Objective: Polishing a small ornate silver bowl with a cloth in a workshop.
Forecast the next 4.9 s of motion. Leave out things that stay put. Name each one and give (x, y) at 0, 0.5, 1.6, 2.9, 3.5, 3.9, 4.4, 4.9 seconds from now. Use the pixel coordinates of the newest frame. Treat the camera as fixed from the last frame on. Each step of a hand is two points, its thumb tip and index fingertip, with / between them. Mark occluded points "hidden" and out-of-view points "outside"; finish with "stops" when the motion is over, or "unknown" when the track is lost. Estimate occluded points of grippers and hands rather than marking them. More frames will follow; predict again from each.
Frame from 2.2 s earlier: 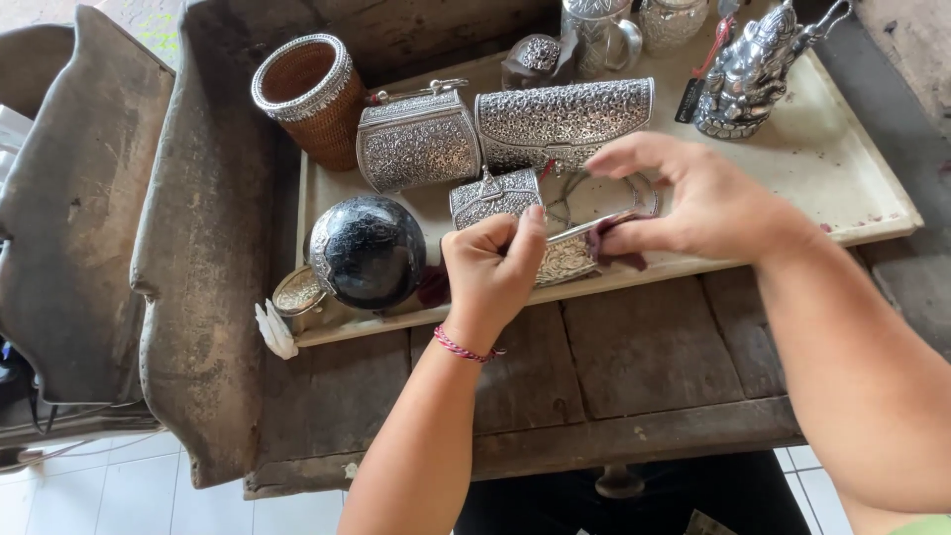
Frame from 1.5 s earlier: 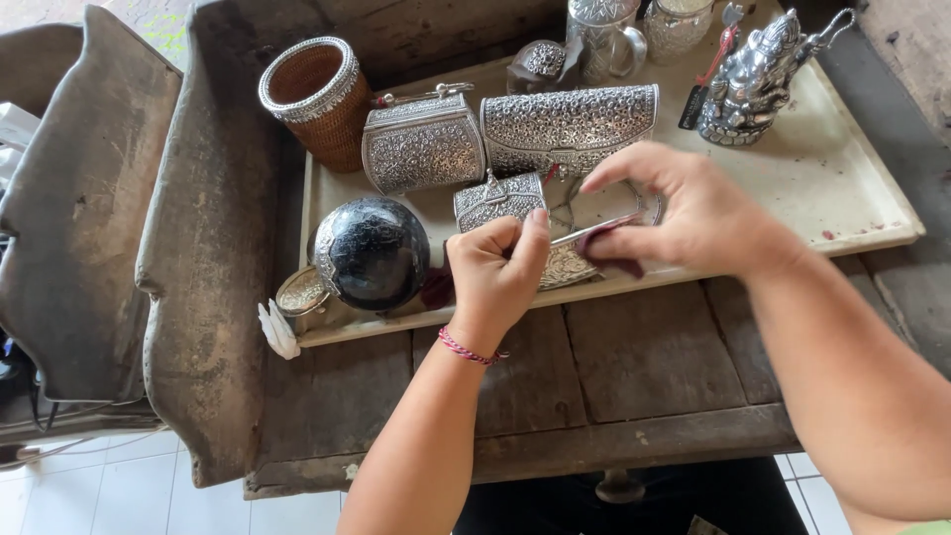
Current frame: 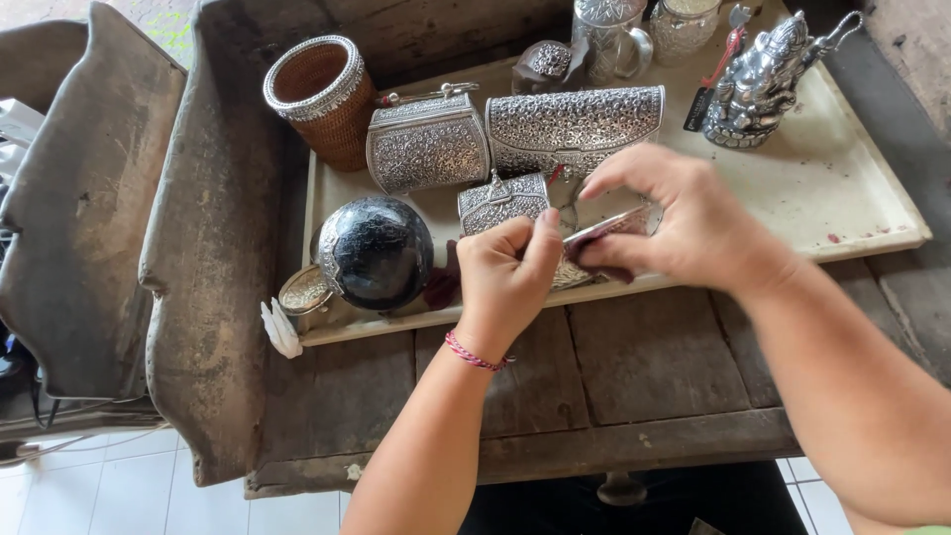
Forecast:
small ornate silver bowl: (582, 253) (577, 253) (565, 238) (572, 258) (571, 256) (568, 247) stops
maroon polishing cloth: (594, 256) (602, 252) (632, 216) (623, 250) (626, 245) (619, 247) (625, 234) (622, 242)
left hand: (550, 215)/(515, 272) (544, 215)/(524, 274) (510, 197)/(490, 257) (532, 214)/(497, 275) (514, 211)/(504, 280) (501, 206)/(496, 275) (495, 201)/(493, 274) (504, 205)/(496, 275)
right hand: (586, 262)/(586, 197) (596, 264)/(589, 192) (626, 205)/(620, 201) (617, 251)/(614, 245) (620, 249)/(615, 187) (609, 258)/(604, 169) (616, 244)/(618, 146) (617, 249)/(603, 168)

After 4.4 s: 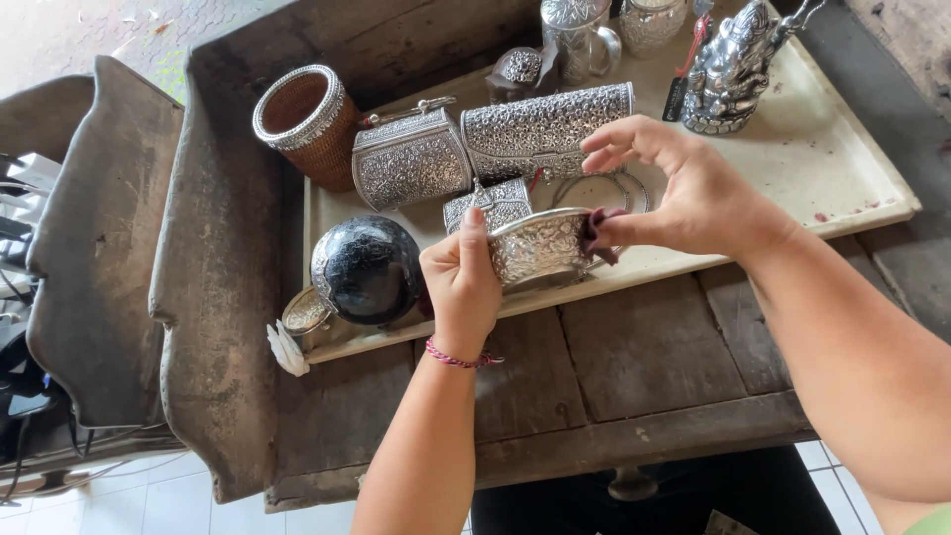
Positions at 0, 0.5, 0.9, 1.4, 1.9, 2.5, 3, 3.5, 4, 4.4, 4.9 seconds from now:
small ornate silver bowl: (539, 247) (543, 253) (546, 254) (544, 253) (542, 244) (558, 270) (552, 268) (555, 270) (558, 274) (555, 277) (547, 271)
maroon polishing cloth: (602, 233) (600, 241) (589, 245) (580, 243) (592, 224) (555, 273) (546, 277) (552, 274) (550, 283) (578, 278) (588, 262)
left hand: (472, 212)/(477, 282) (482, 215)/(481, 283) (486, 215)/(484, 283) (491, 214)/(488, 282) (462, 218)/(485, 268) (517, 241)/(502, 294) (506, 239)/(553, 276) (502, 239)/(494, 293) (501, 245)/(488, 295) (492, 241)/(487, 293) (481, 236)/(482, 288)
right hand: (593, 244)/(587, 148) (595, 248)/(576, 170) (582, 248)/(563, 183) (575, 243)/(557, 195) (587, 214)/(574, 221) (551, 282)/(562, 278) (549, 274)/(546, 244) (558, 278)/(547, 236) (555, 283)/(543, 237) (578, 297)/(563, 249) (587, 264)/(576, 225)

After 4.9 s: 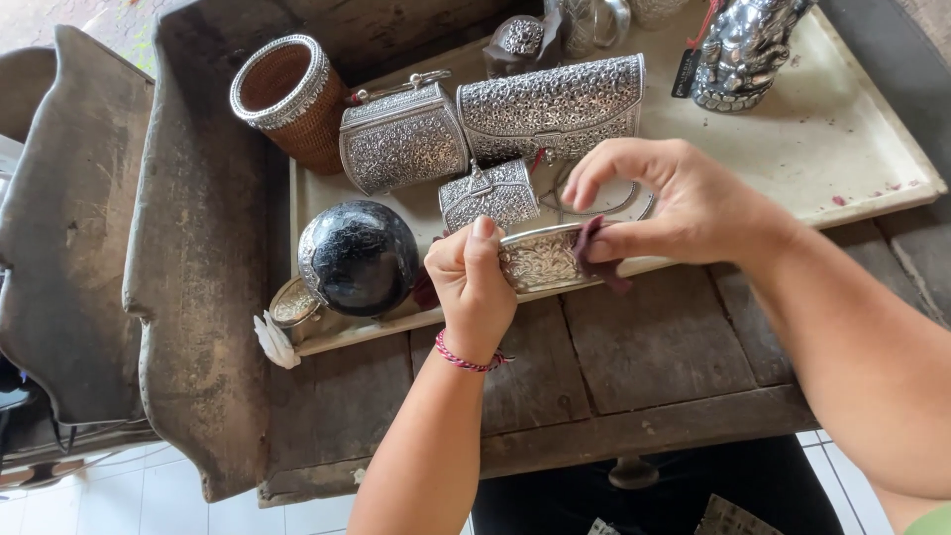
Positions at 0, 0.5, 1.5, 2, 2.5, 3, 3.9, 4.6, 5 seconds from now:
small ornate silver bowl: (550, 259) (556, 263) (557, 256) (562, 262) (552, 238) (563, 260) (558, 267) (541, 225) (564, 233)
maroon polishing cloth: (594, 250) (610, 254) (604, 245) (588, 257) (609, 225) (588, 255) (599, 246) (606, 201) (593, 203)
left hand: (480, 222)/(481, 276) (487, 227)/(478, 284) (516, 227)/(487, 275) (533, 237)/(513, 279) (488, 218)/(492, 260) (528, 242)/(503, 291) (518, 236)/(488, 290) (467, 197)/(480, 231) (526, 215)/(505, 257)
right hand: (594, 252)/(581, 210) (608, 258)/(602, 235) (603, 254)/(601, 250) (589, 257)/(614, 255) (601, 221)/(594, 216) (591, 263)/(589, 248) (590, 251)/(586, 233) (605, 199)/(591, 197) (593, 206)/(589, 195)

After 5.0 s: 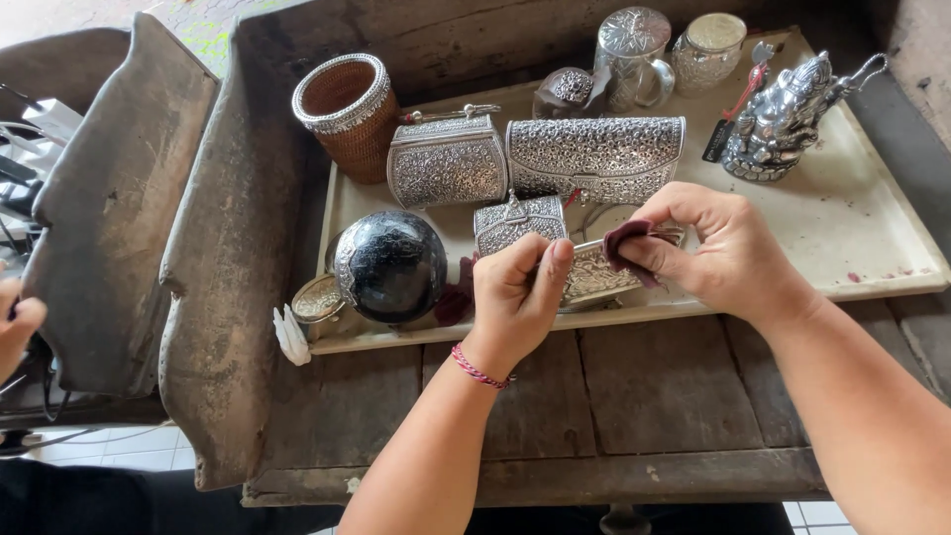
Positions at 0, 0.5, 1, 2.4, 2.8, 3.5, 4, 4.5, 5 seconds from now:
small ornate silver bowl: (596, 270) (602, 277) (601, 285) (613, 283) (603, 289) (605, 287) (601, 285) (588, 282) (591, 281)
maroon polishing cloth: (627, 247) (647, 260) (645, 270) (606, 290) (624, 283) (615, 282) (609, 287) (612, 268) (642, 268)
left hand: (564, 249)/(536, 286) (567, 253)/(536, 293) (570, 256)/(535, 298) (571, 256)/(545, 308) (568, 259)/(534, 302) (568, 260)/(533, 301) (558, 250)/(539, 299) (548, 244)/(518, 292) (544, 245)/(517, 294)
right hand: (626, 250)/(624, 239) (644, 263)/(642, 249) (643, 274)/(637, 245) (591, 303)/(586, 272) (617, 294)/(615, 258) (607, 294)/(616, 279) (596, 295)/(618, 290) (605, 272)/(626, 276) (632, 272)/(637, 271)

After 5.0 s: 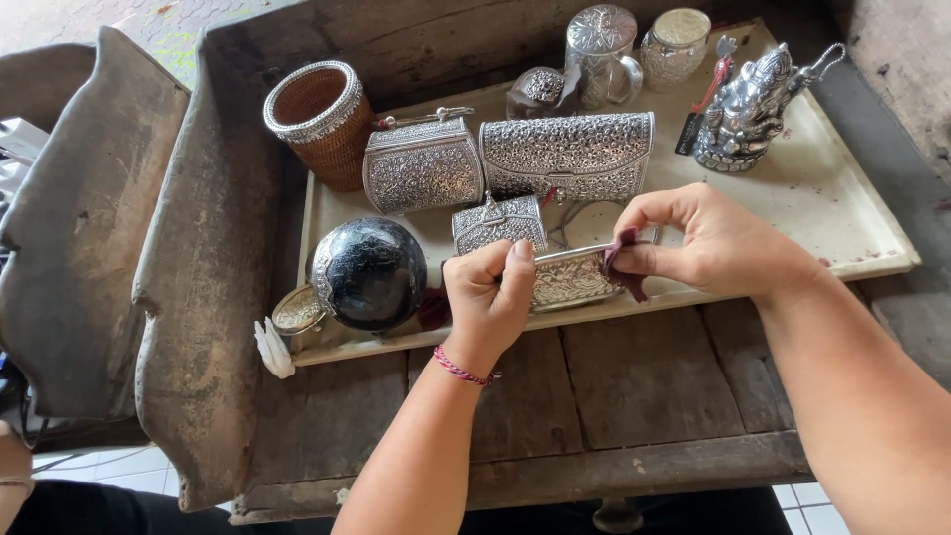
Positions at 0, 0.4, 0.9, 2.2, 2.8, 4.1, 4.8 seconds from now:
small ornate silver bowl: (569, 278) (578, 294) (582, 293) (561, 272) (579, 280) (573, 280) (577, 270)
maroon polishing cloth: (620, 262) (579, 260) (595, 270) (581, 277) (585, 293) (623, 270) (578, 284)
left hand: (521, 244)/(497, 294) (548, 255)/(529, 307) (547, 257)/(515, 303) (522, 239)/(495, 290) (542, 249)/(511, 298) (531, 246)/(505, 296) (523, 240)/(516, 295)
right hand: (610, 266)/(615, 265) (571, 269)/(592, 288) (582, 277)/(582, 257) (586, 304)/(580, 273) (584, 297)/(565, 264) (617, 270)/(620, 249) (570, 283)/(568, 235)

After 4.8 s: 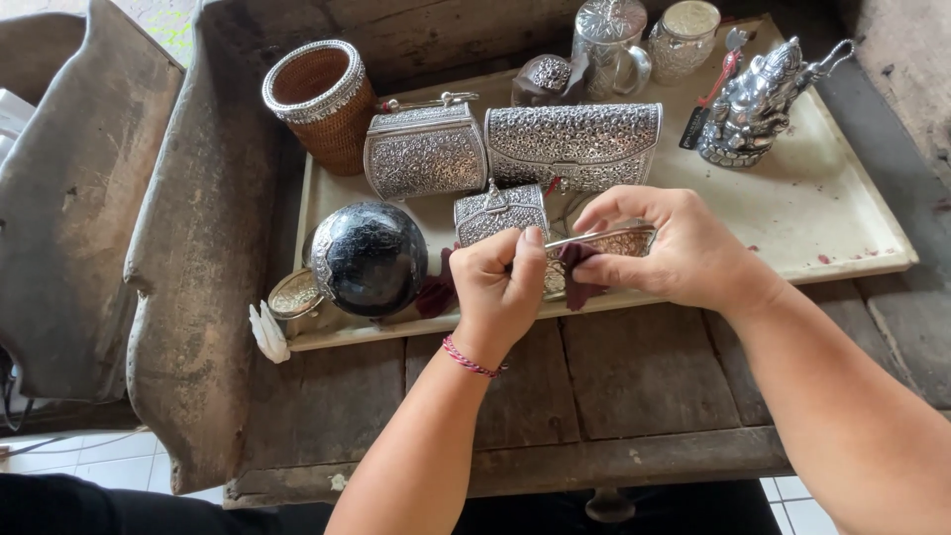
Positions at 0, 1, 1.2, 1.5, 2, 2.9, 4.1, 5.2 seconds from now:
maroon polishing cloth: (580, 275) (578, 277) (618, 264) (574, 286) (575, 277) (605, 249) (569, 261) (582, 270)
right hand: (572, 273)/(572, 225) (572, 277)/(570, 231) (617, 262)/(611, 229) (570, 277)/(564, 244) (572, 268)/(570, 239) (603, 258)/(604, 206) (572, 259)/(570, 214) (581, 276)/(579, 218)

